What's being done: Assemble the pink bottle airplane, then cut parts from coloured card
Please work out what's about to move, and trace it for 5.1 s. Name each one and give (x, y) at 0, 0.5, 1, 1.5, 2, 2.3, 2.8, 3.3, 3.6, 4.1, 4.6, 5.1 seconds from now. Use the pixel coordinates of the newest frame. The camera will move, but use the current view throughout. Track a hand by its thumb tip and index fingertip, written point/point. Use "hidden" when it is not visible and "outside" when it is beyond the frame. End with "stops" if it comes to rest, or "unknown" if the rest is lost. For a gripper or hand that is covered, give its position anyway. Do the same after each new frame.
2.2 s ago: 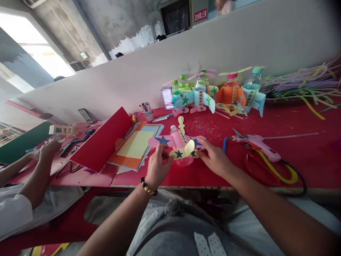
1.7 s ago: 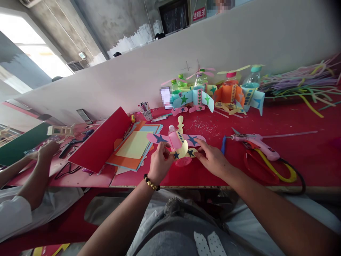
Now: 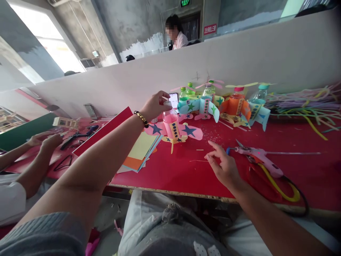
pink bottle airplane: (172, 128) (174, 131) (173, 129) (173, 131) (172, 131) (168, 113) (179, 122) (179, 124) (180, 123) (180, 124) (178, 124) (162, 124)
left hand: (170, 108)/(170, 99) (175, 112)/(172, 111) (176, 112)/(171, 112) (176, 113)/(170, 112) (171, 110)/(166, 111) (147, 104)/(149, 109) (159, 119)/(161, 122) (159, 120)/(161, 123) (158, 120)/(160, 123) (161, 122)/(163, 124) (160, 121)/(161, 124) (143, 116)/(148, 116)
right hand: (209, 155)/(209, 141) (199, 151)/(194, 148) (178, 147)/(174, 137) (190, 135)/(187, 131) (185, 133)/(181, 128) (202, 128)/(203, 124) (191, 131)/(199, 116) (191, 133)/(199, 118) (191, 131)/(199, 117) (191, 133)/(199, 119) (189, 133)/(197, 121) (187, 139)/(191, 125)

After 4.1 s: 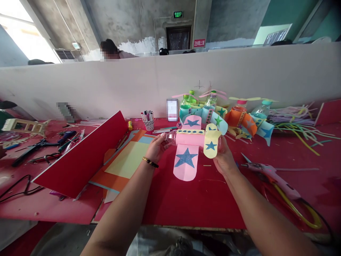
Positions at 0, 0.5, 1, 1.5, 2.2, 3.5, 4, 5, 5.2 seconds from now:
pink bottle airplane: (189, 137) (187, 138) (167, 136) (167, 150) (187, 161) (193, 154) (193, 154) (194, 155) (197, 152)
yellow paper propeller: hidden hidden hidden hidden (222, 124) (231, 196) (229, 195) (226, 195) (226, 195)
left hand: (165, 134)/(167, 136) (164, 133)/(165, 136) (145, 125)/(149, 126) (149, 128)/(148, 123) (186, 150)/(184, 132) (200, 134)/(197, 130) (201, 134)/(197, 131) (199, 132)/(200, 133) (198, 135)/(199, 139)
right hand: (206, 150)/(212, 133) (204, 151)/(209, 135) (197, 155)/(200, 139) (188, 156)/(185, 152) (241, 137)/(242, 131) (254, 210)/(247, 201) (251, 210)/(244, 200) (265, 205)/(259, 192) (268, 206)/(262, 193)

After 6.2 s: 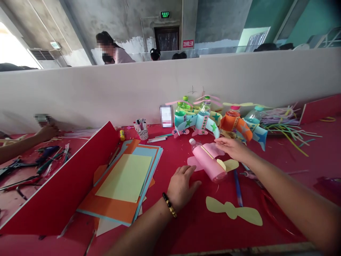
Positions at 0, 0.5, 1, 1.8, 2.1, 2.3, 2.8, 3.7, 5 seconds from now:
pink bottle airplane: (208, 161) (204, 158) (204, 159) (178, 152) (176, 152) (178, 155) (189, 168) (194, 150) (197, 148)
pink hot glue gun: (250, 175) (250, 175) (250, 175) (250, 175) (250, 175) (250, 175) hidden hidden (269, 179)
left hand: (200, 182)/(197, 168) (192, 178)/(193, 182) (187, 172)/(189, 174) (177, 163)/(178, 154) (173, 161)/(173, 149) (172, 162)/(173, 149) (184, 181)/(185, 159) (174, 167)/(172, 150) (230, 234)/(239, 221)
right hand: (215, 143)/(212, 141) (206, 167)/(204, 148) (204, 166)/(204, 142) (192, 175)/(184, 158) (192, 195)/(184, 175) (196, 201)/(186, 183) (216, 162)/(212, 145) (196, 135)/(193, 125) (280, 199)/(280, 189)

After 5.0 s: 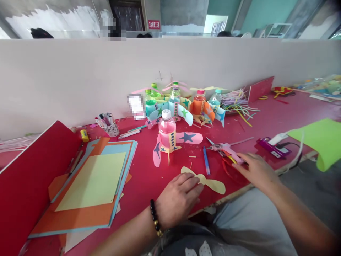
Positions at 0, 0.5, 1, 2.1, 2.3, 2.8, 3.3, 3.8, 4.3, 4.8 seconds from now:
yellow paper propeller: (201, 179) (201, 179) (201, 179) (201, 179) (201, 179) (201, 179) (201, 179) (201, 179) (198, 188) (194, 188)
pink hot glue gun: (226, 149) (230, 151) (235, 154) (217, 171) (217, 170) (215, 174) (216, 168) (217, 169) (222, 146) (222, 148)
left hand: (199, 200)/(205, 188) (207, 209)/(205, 186) (203, 208)/(201, 185) (201, 206)/(201, 187) (201, 206)/(201, 187) (201, 205)/(201, 188) (201, 206)/(201, 188) (201, 206)/(201, 188) (191, 190)/(192, 183) (188, 191)/(188, 186)

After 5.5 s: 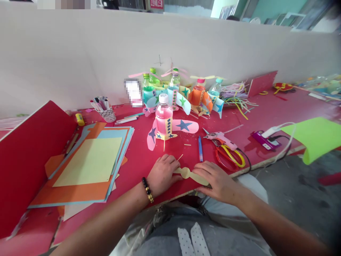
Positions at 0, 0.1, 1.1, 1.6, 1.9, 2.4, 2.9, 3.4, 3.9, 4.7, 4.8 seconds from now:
yellow paper propeller: (185, 173) (186, 173) (191, 178) (189, 151) (176, 108) (164, 94) (163, 97) (163, 97) (165, 96) (165, 99) (164, 101)
left hand: (183, 177)/(179, 169) (182, 177)/(179, 169) (180, 187)/(179, 187) (173, 157)/(175, 153) (156, 108)/(156, 107) (148, 93)/(144, 89) (149, 96)/(147, 94) (148, 92)/(147, 91) (169, 97)/(162, 92) stops
right hand: (199, 186)/(192, 173) (198, 188)/(191, 174) (207, 179)/(202, 181) (204, 148)/(203, 152) (189, 102)/(190, 99) (174, 90)/(176, 84) (171, 92)/(175, 87) (172, 92)/(174, 89) (165, 94)/(167, 93) (165, 96)/(167, 97) (165, 95)/(167, 97)

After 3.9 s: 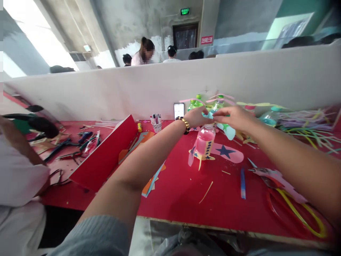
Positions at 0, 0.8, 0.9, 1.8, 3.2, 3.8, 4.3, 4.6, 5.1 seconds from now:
pink bottle airplane: (205, 142) (205, 142) (205, 142) (205, 142) (205, 142) (205, 145) (202, 144) (208, 155) (208, 169)
yellow paper propeller: (210, 119) (209, 122) (208, 123) (208, 120) (210, 124) (210, 124) (207, 121) (218, 125) (225, 146)
left hand: (214, 122)/(208, 116) (213, 121)/(207, 117) (212, 122)/(207, 117) (206, 117)/(204, 114) (161, 183)/(160, 187) (187, 162)/(184, 161) (178, 151)/(176, 155) (176, 151)/(174, 157) (198, 171)/(193, 155)
right hand: (211, 119)/(213, 117) (210, 119)/(211, 120) (210, 119)/(211, 120) (210, 118)/(209, 117) (226, 211)/(229, 218) (222, 167)/(222, 155) (200, 139)/(206, 128) (210, 146)/(209, 139) (216, 161)/(213, 152)

